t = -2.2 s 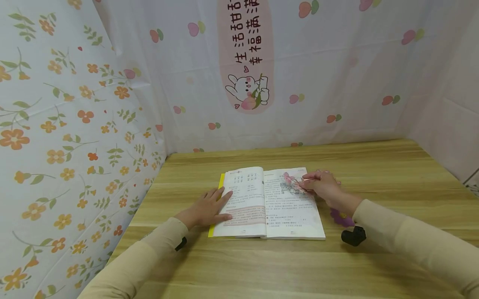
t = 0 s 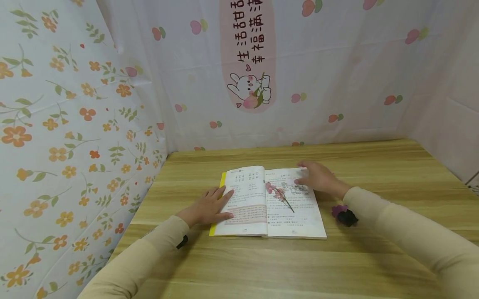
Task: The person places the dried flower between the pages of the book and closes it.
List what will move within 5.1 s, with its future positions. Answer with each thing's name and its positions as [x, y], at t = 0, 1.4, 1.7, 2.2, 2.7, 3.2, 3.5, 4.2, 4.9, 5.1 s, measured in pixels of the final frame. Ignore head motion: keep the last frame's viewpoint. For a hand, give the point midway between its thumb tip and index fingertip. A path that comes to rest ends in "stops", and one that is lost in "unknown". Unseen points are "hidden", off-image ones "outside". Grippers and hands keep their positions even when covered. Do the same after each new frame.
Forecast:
right hand: [299, 173] [301, 175] [299, 173] [305, 160] [305, 156] [283, 181] [268, 195] [259, 215] [255, 217] [254, 218]

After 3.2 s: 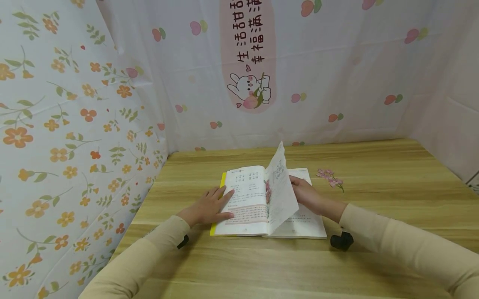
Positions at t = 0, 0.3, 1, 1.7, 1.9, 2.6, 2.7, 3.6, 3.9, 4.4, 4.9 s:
left hand: [236, 204] [236, 204] [231, 199] [234, 194] [237, 199] stops
right hand: [283, 181] [268, 194] [259, 215] [255, 217] [254, 218] [253, 218] [253, 218] [303, 197] [327, 193] [351, 199] [352, 205]

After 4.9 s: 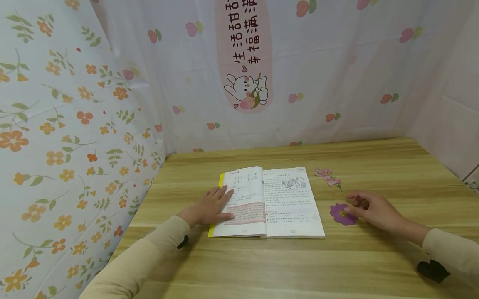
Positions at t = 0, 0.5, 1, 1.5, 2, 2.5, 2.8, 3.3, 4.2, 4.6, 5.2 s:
purple dried flower: [343, 214] [343, 214] [343, 213] [340, 204] [324, 190] [298, 185] [287, 186] [278, 193] [276, 198] stops
right hand: [350, 204] [349, 206] [348, 209] [347, 200] [333, 189] [304, 181] [293, 181] [283, 187] [283, 192] [290, 184] [295, 176]

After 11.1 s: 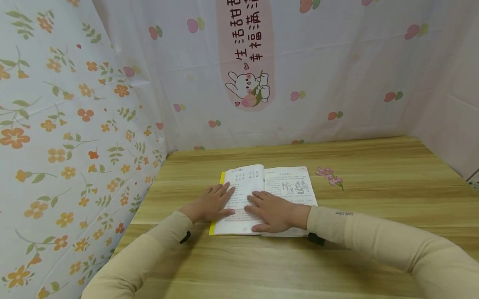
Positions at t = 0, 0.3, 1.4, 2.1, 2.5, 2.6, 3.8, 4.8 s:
full pink dried flower sprig: [330, 176] [330, 176] [330, 176] [329, 175] [329, 175] [329, 175] [329, 176] [322, 169]
right hand: [251, 219] [254, 217] [318, 168] [343, 174] [340, 177] [340, 178] [341, 181] [334, 170]

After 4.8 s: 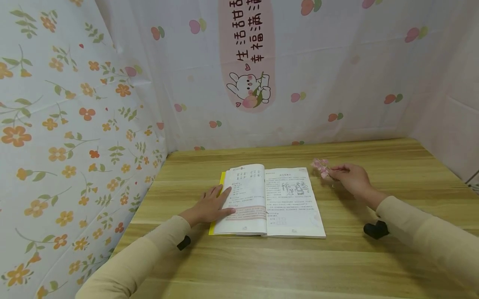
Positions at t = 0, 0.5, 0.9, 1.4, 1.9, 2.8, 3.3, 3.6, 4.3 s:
full pink dried flower sprig: [323, 170] [300, 178] [283, 183] [277, 189] [275, 190] stops
right hand: [334, 171] [309, 180] [291, 187] [282, 192] [280, 193] [299, 191] [310, 206] [311, 210] [313, 212]

